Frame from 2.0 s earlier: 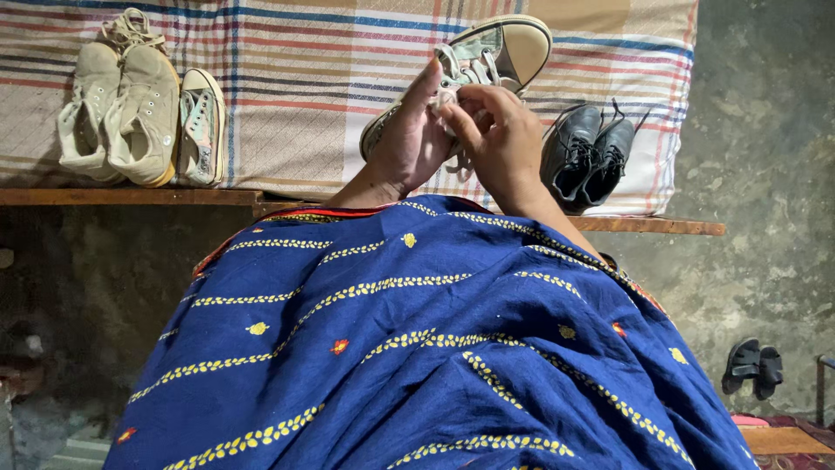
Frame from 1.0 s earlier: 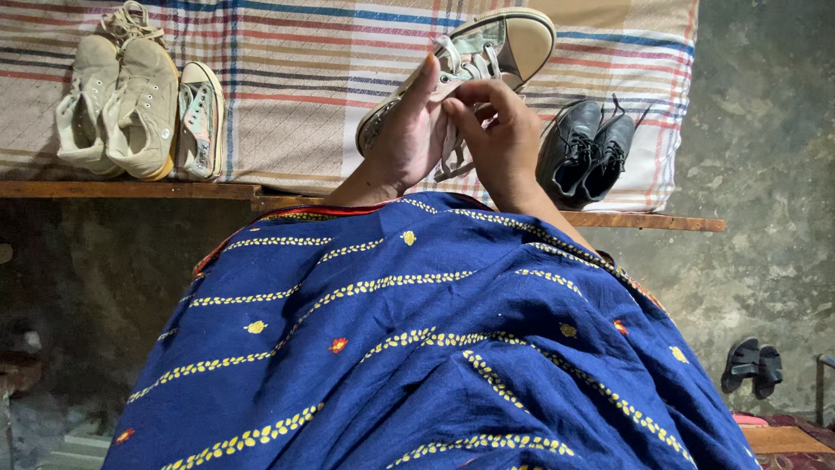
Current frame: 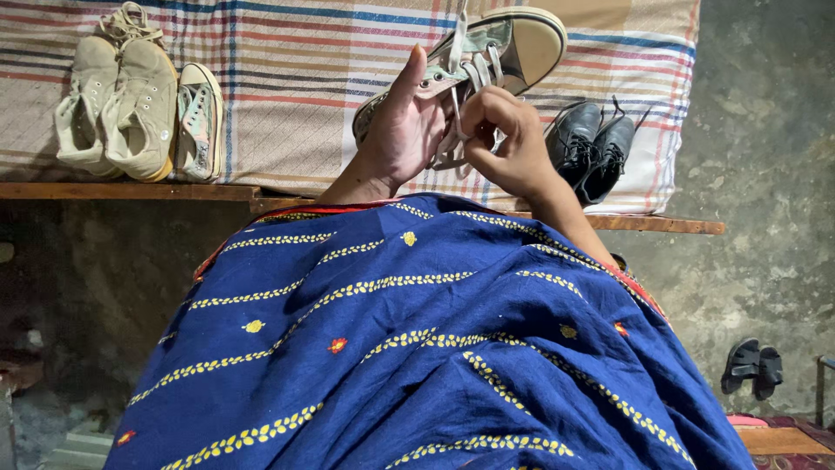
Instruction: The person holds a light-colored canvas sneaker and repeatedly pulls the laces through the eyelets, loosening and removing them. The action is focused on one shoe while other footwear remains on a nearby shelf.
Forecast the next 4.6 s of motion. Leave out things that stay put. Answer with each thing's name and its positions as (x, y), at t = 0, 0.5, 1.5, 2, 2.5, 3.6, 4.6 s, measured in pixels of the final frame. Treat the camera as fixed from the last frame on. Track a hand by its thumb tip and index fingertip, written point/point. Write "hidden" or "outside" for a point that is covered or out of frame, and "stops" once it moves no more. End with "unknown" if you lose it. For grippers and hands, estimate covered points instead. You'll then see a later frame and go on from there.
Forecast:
light green canvas sneaker: (463, 73) (457, 69) (466, 71) (468, 63) (462, 43) (467, 59) (483, 66)
white shoelace: (467, 70) (465, 66) (475, 70) (480, 65) (461, 66) (484, 49) (480, 68)
left hand: (410, 58)/(472, 57) (426, 66)/(481, 67) (435, 75)/(490, 84) (412, 61)/(472, 63) (391, 36)/(455, 21) (446, 85)/(461, 60) (449, 67)/(476, 68)
right hand: (468, 141)/(470, 133) (452, 107)/(460, 86) (456, 106)/(470, 90) (456, 138)/(459, 128) (450, 172)/(444, 160) (561, 12)/outside (487, 94)/(495, 90)

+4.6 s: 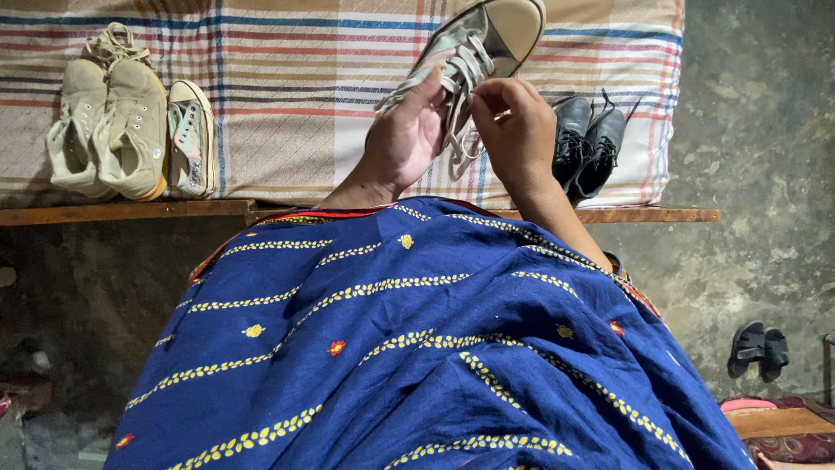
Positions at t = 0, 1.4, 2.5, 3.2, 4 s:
left hand: (433, 74)/(460, 73) (419, 83)/(453, 71) (419, 78)/(461, 77) (411, 63)/(453, 56) (405, 59)/(451, 55)
right hand: (473, 99)/(480, 94) (483, 98)/(496, 100) (470, 108)/(477, 104) (475, 100)/(480, 86) (495, 87)/(498, 64)

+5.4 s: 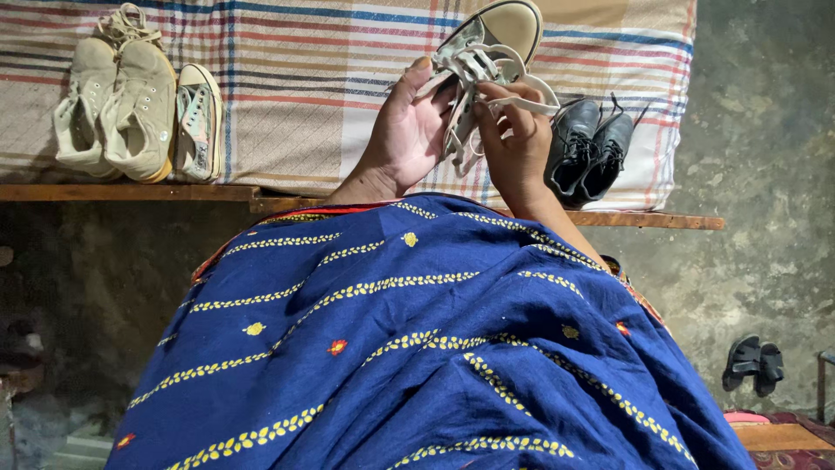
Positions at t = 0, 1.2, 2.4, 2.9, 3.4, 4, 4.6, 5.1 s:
right hand: (478, 107)/(480, 88) (490, 105)/(491, 95) (507, 91)/(506, 89) (469, 116)/(493, 66) (485, 96)/(486, 87) (472, 101)/(476, 79) (499, 88)/(502, 69) (487, 95)/(486, 92)

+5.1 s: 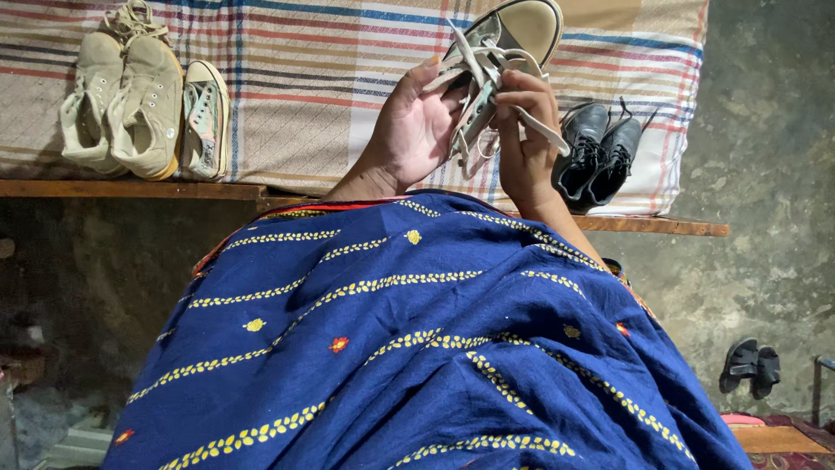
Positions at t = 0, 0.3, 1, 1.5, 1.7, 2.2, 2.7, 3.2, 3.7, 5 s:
light green canvas sneaker: (488, 70) (488, 74) (482, 78) (487, 80) (486, 81) (485, 81) (483, 85) (471, 89) (494, 104) (486, 79)
white shoelace: (493, 68) (492, 71) (490, 72) (493, 78) (492, 77) (490, 78) (490, 80) (496, 86) hidden (479, 76)
left hand: (429, 64)/(483, 63) (427, 66)/(483, 63) (426, 71)/(479, 66) (431, 74)/(481, 69) (433, 76)/(482, 71) (432, 76)/(482, 72) (436, 80)/(479, 72) (456, 96)/(485, 93) (462, 98)/(492, 103) (439, 73)/(496, 70)
right hand: (502, 104)/(501, 101) (507, 125)/(504, 124) (501, 111)/(501, 109) (486, 119)/(496, 95) (505, 111)/(506, 106) (488, 114)/(495, 96) (529, 100)/(526, 96) (523, 107)/(530, 104) unknown

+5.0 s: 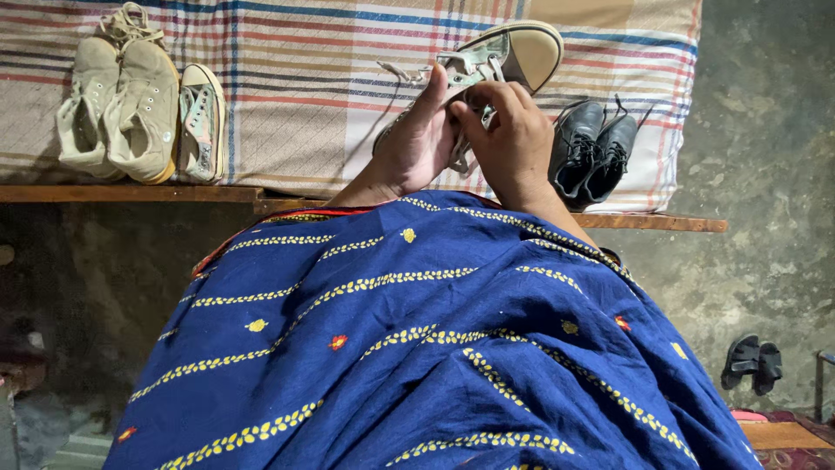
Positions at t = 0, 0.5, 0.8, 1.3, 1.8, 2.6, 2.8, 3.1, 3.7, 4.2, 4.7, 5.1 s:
white shoelace: (470, 73) (471, 74) (472, 77) (473, 76) (472, 78) (470, 70) (469, 75) (472, 77) (470, 73) (470, 74) (479, 60) (475, 55)
left hand: (429, 70)/(486, 67) (426, 72)/(486, 67) (419, 69)/(479, 61) (431, 80)/(486, 70) (421, 77)/(484, 69) (408, 68)/(475, 58) (418, 68)/(481, 65) (425, 78)/(483, 72) (410, 72)/(471, 62) (440, 87)/(494, 76) (410, 57)/(476, 48) (434, 64)/(488, 55)
right hand: (455, 107)/(473, 94) (469, 112)/(462, 106) (462, 124)/(469, 119) (467, 107)/(469, 94) (460, 116)/(464, 103) (472, 130)/(477, 127) (476, 105)/(479, 98) (478, 116)/(474, 86) (468, 126)/(466, 113) (469, 98)/(475, 97) (469, 126)/(477, 125) (469, 88)/(474, 77)

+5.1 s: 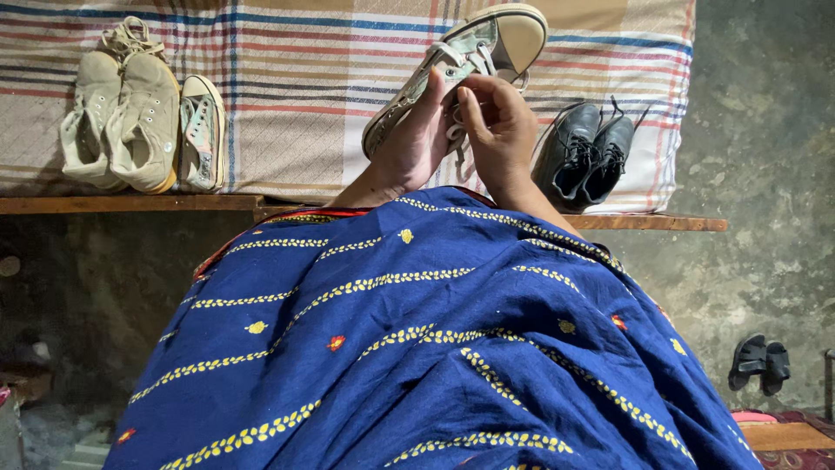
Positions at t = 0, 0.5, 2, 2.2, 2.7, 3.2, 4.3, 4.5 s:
light green canvas sneaker: (461, 69) (462, 76) (465, 79) (465, 78) (463, 74) (466, 75) (441, 61) (450, 74)
white shoelace: (468, 61) (467, 69) (469, 70) (471, 70) (471, 67) (474, 65) (471, 80) (463, 73)
left hand: (426, 72)/(481, 62) (424, 76)/(482, 73) (416, 70)/(477, 62) (416, 74)/(478, 66) (408, 69)/(472, 59) (409, 72)/(474, 62) (378, 63)/(435, 35) (396, 75)/(454, 54)
right hand: (463, 94)/(467, 83) (456, 100)/(469, 111) (461, 104)/(474, 89) (465, 104)/(470, 83) (452, 113)/(470, 119) (473, 103)/(465, 88) (521, 117)/(527, 106) (479, 101)/(485, 89)

